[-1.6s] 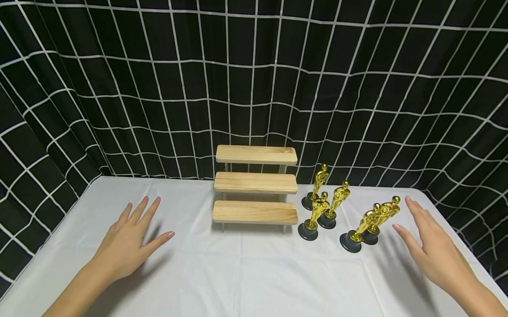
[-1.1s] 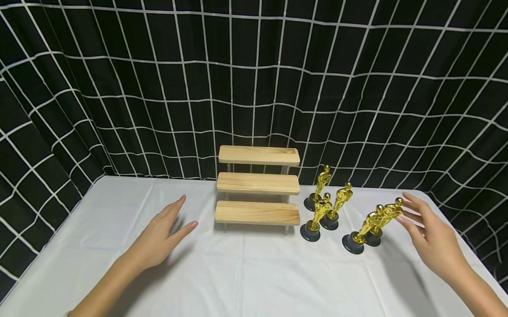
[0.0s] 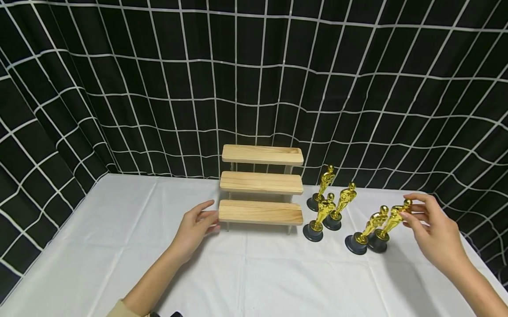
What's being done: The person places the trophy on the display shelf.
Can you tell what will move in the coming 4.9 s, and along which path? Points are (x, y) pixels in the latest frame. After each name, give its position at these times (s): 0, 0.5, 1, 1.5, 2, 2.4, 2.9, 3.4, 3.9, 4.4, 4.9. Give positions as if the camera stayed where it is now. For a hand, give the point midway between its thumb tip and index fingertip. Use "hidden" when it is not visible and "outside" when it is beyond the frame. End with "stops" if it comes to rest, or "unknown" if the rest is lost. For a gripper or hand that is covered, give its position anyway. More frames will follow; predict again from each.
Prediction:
gold statuette trophy with black base: (391, 224) (396, 227) (392, 229) (369, 227) (343, 220) (326, 211) (308, 193) (292, 176) (281, 161) (270, 144) (260, 130)
right hand: (402, 201) (406, 203) (401, 205) (381, 202) (356, 193) (341, 184) (322, 171) (304, 154) (293, 138) (283, 123) (271, 110)

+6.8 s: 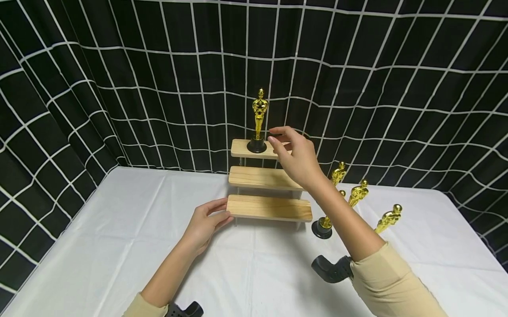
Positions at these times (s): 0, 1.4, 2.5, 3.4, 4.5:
gold statuette trophy with black base: (328, 218) (328, 218) (328, 218) (330, 216) (333, 195)
right hand: (280, 138) (315, 181) (348, 190) (341, 192) (346, 173)

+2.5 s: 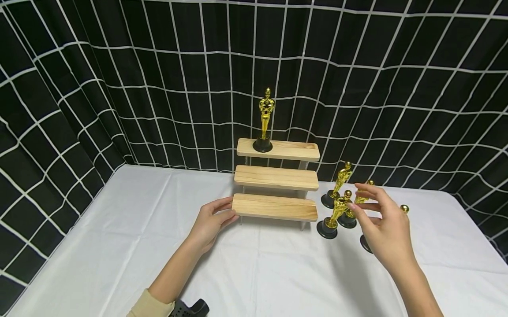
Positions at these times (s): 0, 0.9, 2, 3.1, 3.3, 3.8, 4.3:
gold statuette trophy with black base: (336, 214) (336, 215) (340, 194) (325, 157) (322, 152) (319, 136) (309, 124)
right hand: (354, 190) (347, 193) (353, 173) (338, 136) (335, 130) (331, 114) (322, 104)

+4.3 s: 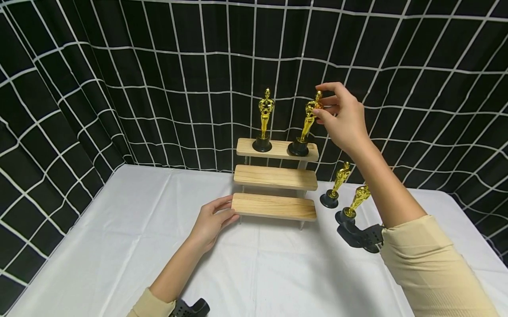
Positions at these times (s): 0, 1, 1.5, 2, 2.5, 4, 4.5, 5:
right hand: (321, 105) (323, 110) (333, 127) (348, 150) (370, 173) (397, 204) stops

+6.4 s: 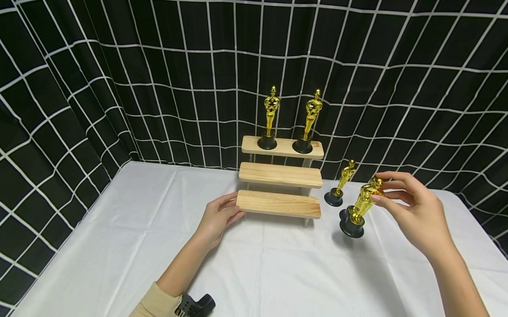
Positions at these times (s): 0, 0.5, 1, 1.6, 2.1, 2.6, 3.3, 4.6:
gold statuette trophy with black base: (363, 206) (347, 185) (327, 168) (307, 155) (289, 149) (273, 147) (268, 148) (269, 150)
right hand: (376, 185) (358, 165) (340, 147) (319, 134) (300, 128) (285, 128) (281, 131) (301, 167)

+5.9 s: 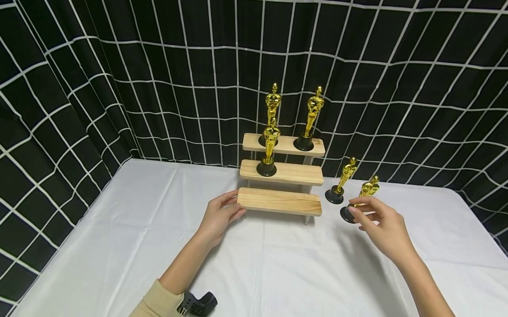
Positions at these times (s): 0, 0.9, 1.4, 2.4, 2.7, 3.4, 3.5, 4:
gold statuette trophy with black base: (362, 198) (362, 198) (362, 199) (361, 195) (359, 189) (351, 171) (349, 169) (339, 157)
right hand: (352, 201) (375, 186) (370, 179) (369, 173) (368, 167) (359, 151) (357, 149) (348, 137)

